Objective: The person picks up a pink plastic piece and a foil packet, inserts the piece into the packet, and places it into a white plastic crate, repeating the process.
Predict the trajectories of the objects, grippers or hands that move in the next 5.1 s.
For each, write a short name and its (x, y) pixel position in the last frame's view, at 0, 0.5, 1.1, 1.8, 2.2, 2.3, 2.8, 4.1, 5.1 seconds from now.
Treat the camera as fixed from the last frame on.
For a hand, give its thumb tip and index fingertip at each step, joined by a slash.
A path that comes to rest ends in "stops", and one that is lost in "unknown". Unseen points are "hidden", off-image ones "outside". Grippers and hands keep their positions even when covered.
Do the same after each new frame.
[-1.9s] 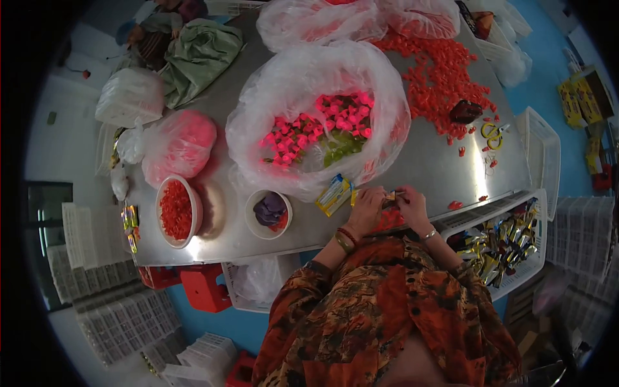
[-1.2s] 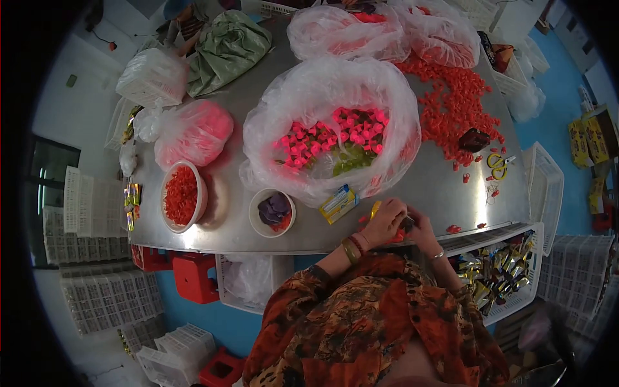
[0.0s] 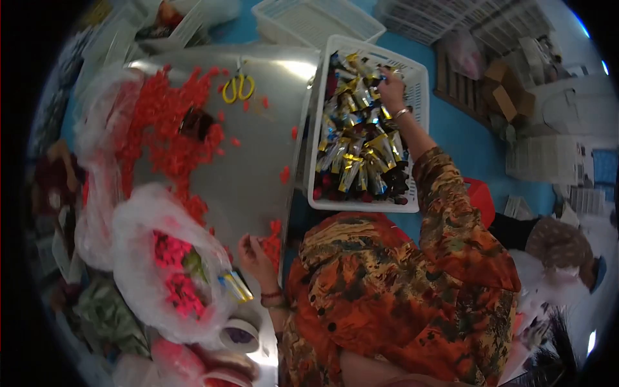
pink plastic rose: hidden hidden hidden (201, 304) (212, 298) (216, 296) (222, 294) (217, 294) (217, 294)
left hand: (252, 239)/(250, 234) (246, 276)/(248, 273) (206, 308)/(201, 307) (205, 300)/(196, 298) (215, 301)/(207, 294) (218, 299)/(210, 292) (227, 293)/(213, 291) (218, 296)/(215, 284) (221, 300)/(211, 291)
right hand: (378, 82)/(380, 70) (258, 200)/(265, 195) (236, 256)/(222, 251) (239, 257)/(236, 255) (208, 281)/(207, 280) (205, 284)/(203, 282) (213, 284)/(211, 283) (213, 290)/(208, 290) (216, 289)/(216, 286)

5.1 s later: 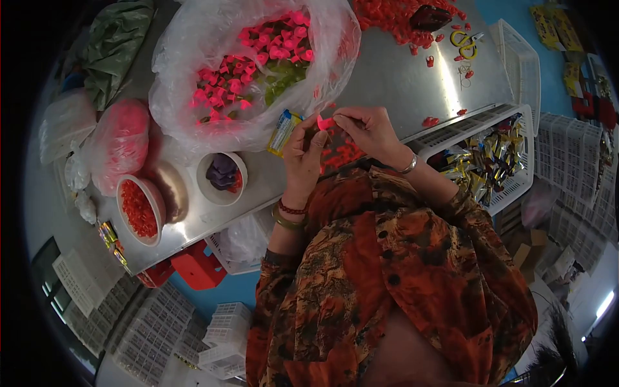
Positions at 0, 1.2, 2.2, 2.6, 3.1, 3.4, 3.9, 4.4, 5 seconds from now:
pink plastic rose: (324, 123) (336, 135) (314, 123) hidden hidden hidden hidden hidden hidden
small red plastic clip: (332, 121) (342, 134) hidden hidden hidden hidden hidden hidden hidden
yellow and blue foil packet: (284, 133) (287, 127) (286, 133) (299, 131) (304, 133) (308, 136) (314, 137) (317, 138) (319, 137)
left hand: (323, 132)/(320, 114) (298, 132)/(291, 126) (297, 136)/(295, 133) (309, 134)/(307, 129) (314, 133)/(311, 128) (320, 136)/(318, 129) stops
right hand: (337, 119)/(332, 116) (345, 132)/(343, 134) (321, 115)/(323, 122) (329, 118)/(331, 123) (330, 119)/(329, 120) (335, 121)/(334, 119) (343, 128)/(334, 112) (341, 130)/(336, 120) (339, 133)/(328, 128)

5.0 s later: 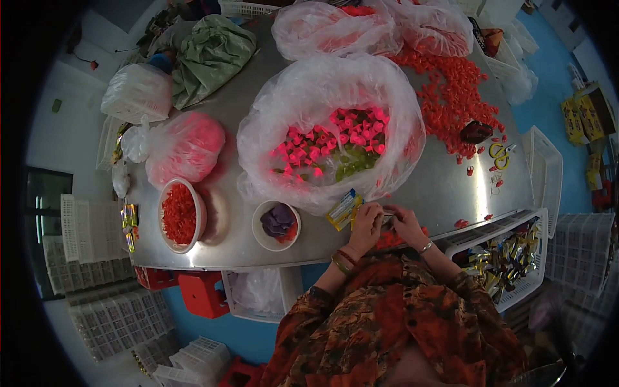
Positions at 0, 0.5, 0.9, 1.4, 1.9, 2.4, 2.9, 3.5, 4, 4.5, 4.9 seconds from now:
yellow and blue foil packet: (377, 217) (403, 209) (423, 203) (448, 226) (481, 232) (474, 218) (462, 205) (484, 232) (507, 243) hidden hidden
left hand: (380, 217)/(381, 213) (357, 205)/(357, 203) (385, 206)/(387, 204) (432, 214)/(433, 210) (469, 235)/(479, 222) (464, 217)/(467, 213) (453, 203)/(455, 200) (449, 215)/(451, 211) (400, 221)/(400, 221) (315, 229)/(313, 232) (278, 230)/(270, 223)
right hand: (392, 218)/(384, 212) (448, 190)/(442, 190) (444, 208)/(438, 202) (455, 233)/(453, 218) (483, 237)/(484, 224) (484, 227)/(478, 215) (473, 209)/(470, 204) (493, 231)/(493, 229) (514, 234)/(516, 234) (401, 213)/(404, 210) (383, 198)/(387, 192)

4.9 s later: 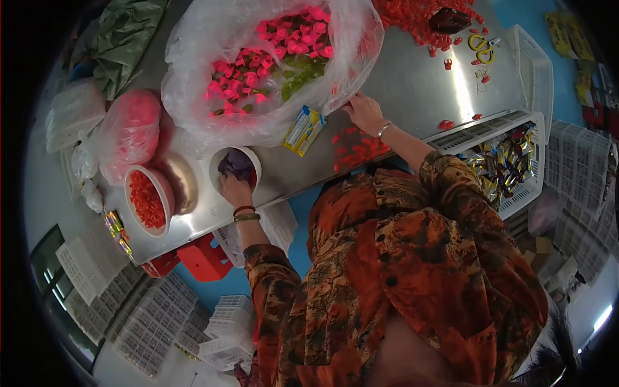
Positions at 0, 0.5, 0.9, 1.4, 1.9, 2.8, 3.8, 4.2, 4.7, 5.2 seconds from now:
pink plastic rose: hidden hidden hidden (281, 116) (327, 131) (335, 154) (355, 141) (358, 135) (344, 128) (329, 116)
small red plastic clip: hidden hidden (355, 120) (344, 126) (339, 122) (341, 149) (361, 139) (364, 133) (350, 126) (336, 113)
left hand: (238, 176)/(228, 172) (278, 141)/(276, 134) (267, 100)/(261, 89) (291, 117)/(289, 108) (330, 138)/(330, 124) (326, 149)/(343, 145) (314, 133)/(310, 127) (313, 125)/(308, 121) (308, 124)/(305, 122) (313, 129)/(311, 122)
right hand: (345, 108)/(349, 100) (360, 117)/(362, 113) (363, 123)/(365, 118) (353, 123)/(350, 120) (350, 121)/(345, 115) (357, 147)/(344, 143) (365, 138)/(363, 137) (368, 131)/(365, 130) (353, 121)/(350, 122) (343, 108)/(336, 111)

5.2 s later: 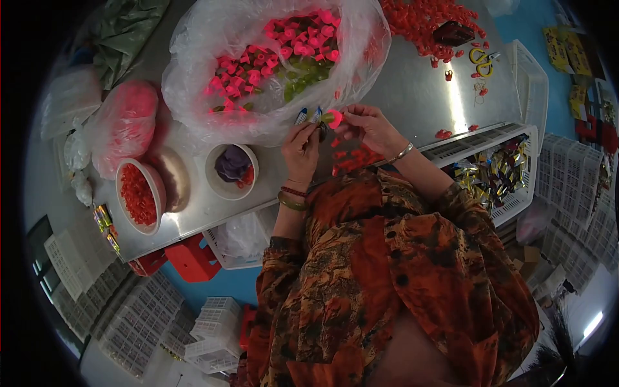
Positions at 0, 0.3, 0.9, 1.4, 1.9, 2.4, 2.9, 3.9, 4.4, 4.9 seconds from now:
pink plastic rose: (333, 119) (335, 122) (348, 117) (346, 117) hidden hidden hidden hidden hidden hidden
small red plastic clip: (340, 117) (343, 120) (355, 116) hidden hidden hidden hidden hidden hidden hidden
yellow and blue foil packet: (312, 123) (316, 121) (314, 113) (330, 124) (336, 132) (329, 112) (312, 102) (279, 91) (259, 58) (253, 60)
left hand: (316, 131)/(315, 124) (316, 127)/(315, 120) (321, 126)/(322, 119) (329, 128)/(331, 120) (336, 127)/(333, 115) (316, 108)/(316, 103) (300, 102)/(297, 94) (283, 105)/(281, 97) (243, 147)/(239, 143) (272, 151)/(276, 147)
right hand: (347, 112)/(340, 114) (350, 114)/(343, 115) (360, 115)/(360, 112) (359, 126)/(355, 118) (354, 122)/(354, 117) (339, 103)/(338, 92) (322, 92)/(321, 83) (307, 106)/(289, 99) (284, 51)/(259, 47) (283, 37)/(263, 33)

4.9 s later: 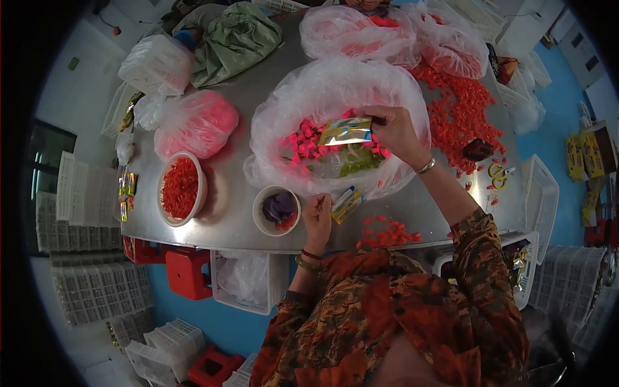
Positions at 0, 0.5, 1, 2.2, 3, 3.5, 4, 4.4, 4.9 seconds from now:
yellow and blue foil packet: (346, 131) (460, 156) (408, 131) (361, 164) (370, 179) (382, 184) (410, 204) (468, 240) (500, 263)
left hand: (328, 199)/(331, 198) (334, 200)/(338, 199) (339, 200)/(339, 197) (360, 178)/(355, 163) (357, 170)/(354, 173) (372, 177)/(371, 176) (404, 195)/(404, 190) (434, 210)/(433, 213) (421, 210)/(420, 211)
right hand: (369, 124)/(359, 117) (436, 100)/(430, 99) (424, 123)/(415, 117) (371, 155)/(365, 153) (377, 172)/(375, 176) (395, 178)/(394, 176) (421, 198)/(418, 198) (477, 238)/(473, 238) (496, 266)/(501, 261)

